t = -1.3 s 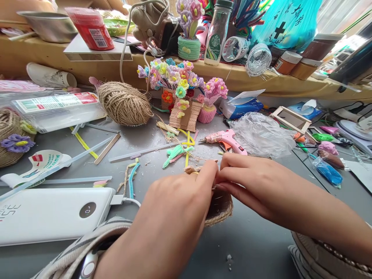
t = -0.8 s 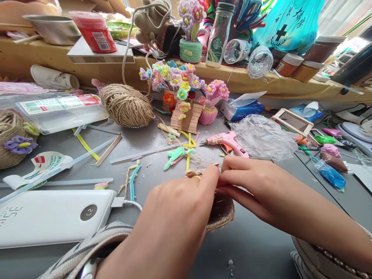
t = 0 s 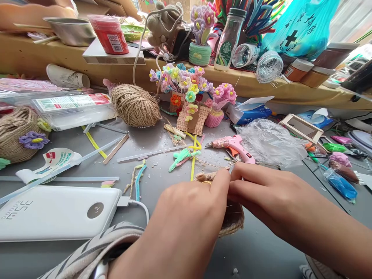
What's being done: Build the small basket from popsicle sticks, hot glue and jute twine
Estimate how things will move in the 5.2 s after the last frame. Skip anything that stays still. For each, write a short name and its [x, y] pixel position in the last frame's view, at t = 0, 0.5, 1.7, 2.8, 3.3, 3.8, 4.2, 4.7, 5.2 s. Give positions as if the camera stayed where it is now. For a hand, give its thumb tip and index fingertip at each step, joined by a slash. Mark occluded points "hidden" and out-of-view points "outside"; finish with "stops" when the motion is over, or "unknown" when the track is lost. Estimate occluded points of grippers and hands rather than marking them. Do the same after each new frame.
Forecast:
small twine-wrapped popsicle stick basket: [228, 211] [228, 210] [228, 210] [228, 211] [228, 212] [230, 215] [230, 216] [219, 221] [220, 235]
left hand: [214, 201]/[223, 193] [214, 198]/[222, 191] [216, 196]/[218, 197] [217, 197]/[219, 199] [215, 201]/[223, 196] [220, 201]/[225, 200] [220, 201]/[226, 199] [185, 213]/[179, 223] outside/[176, 232]
right hand: [234, 193]/[230, 201] [236, 191]/[230, 200] [236, 191]/[231, 200] [241, 194]/[231, 202] [241, 196]/[229, 203] [237, 197]/[237, 208] [234, 194]/[231, 206] [242, 213]/[234, 218] [256, 237]/[241, 246]

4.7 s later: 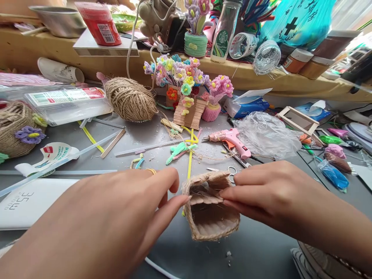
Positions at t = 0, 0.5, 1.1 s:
small twine-wrapped popsicle stick basket: [212, 208] [211, 220] [209, 220]
left hand: [177, 200]/[172, 210] [183, 258]/[170, 219] [191, 247]/[175, 221]
right hand: [233, 200]/[225, 205] [244, 220]/[231, 230] [241, 219]/[222, 223]

